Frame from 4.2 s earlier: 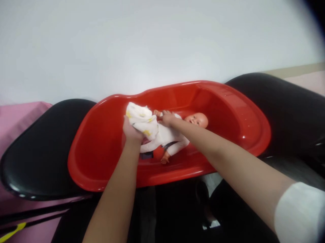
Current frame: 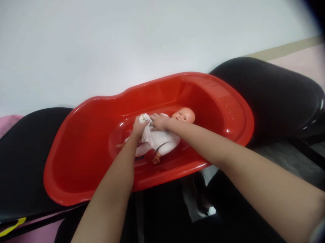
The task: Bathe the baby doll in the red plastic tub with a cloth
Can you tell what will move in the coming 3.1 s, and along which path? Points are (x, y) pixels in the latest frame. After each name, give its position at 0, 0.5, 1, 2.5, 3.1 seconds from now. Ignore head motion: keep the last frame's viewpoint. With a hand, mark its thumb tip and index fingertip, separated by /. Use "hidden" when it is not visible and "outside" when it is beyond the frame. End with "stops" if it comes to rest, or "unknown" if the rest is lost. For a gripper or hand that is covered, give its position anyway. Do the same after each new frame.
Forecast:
left hand: (150, 121)/(144, 117) (145, 117)/(143, 117) (144, 117)/(144, 117) (149, 119)/(145, 114) (143, 114)/(143, 113)
right hand: (151, 131)/(149, 125) (150, 130)/(146, 124) (150, 120)/(150, 119) (151, 120)/(151, 120) (150, 118)/(150, 117)

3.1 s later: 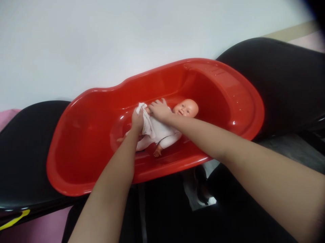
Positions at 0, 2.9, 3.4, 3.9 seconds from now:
left hand: (143, 107)/(143, 105) (148, 112)/(147, 110) (142, 110)/(143, 111) (144, 116)/(143, 115)
right hand: (150, 111)/(150, 110) (151, 112)/(151, 112) (151, 114)/(150, 114) (149, 117)/(150, 118)

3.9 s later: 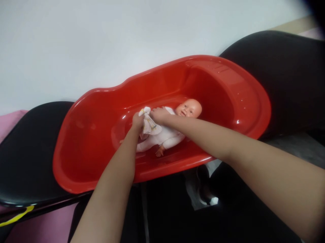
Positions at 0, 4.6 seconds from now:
white washcloth with yellow print: (149, 122) (186, 172)
baby doll with white body: (166, 129) (166, 137)
left hand: (146, 115)/(145, 114) (167, 160)/(164, 156)
right hand: (151, 116)/(152, 117) (228, 199)/(217, 194)

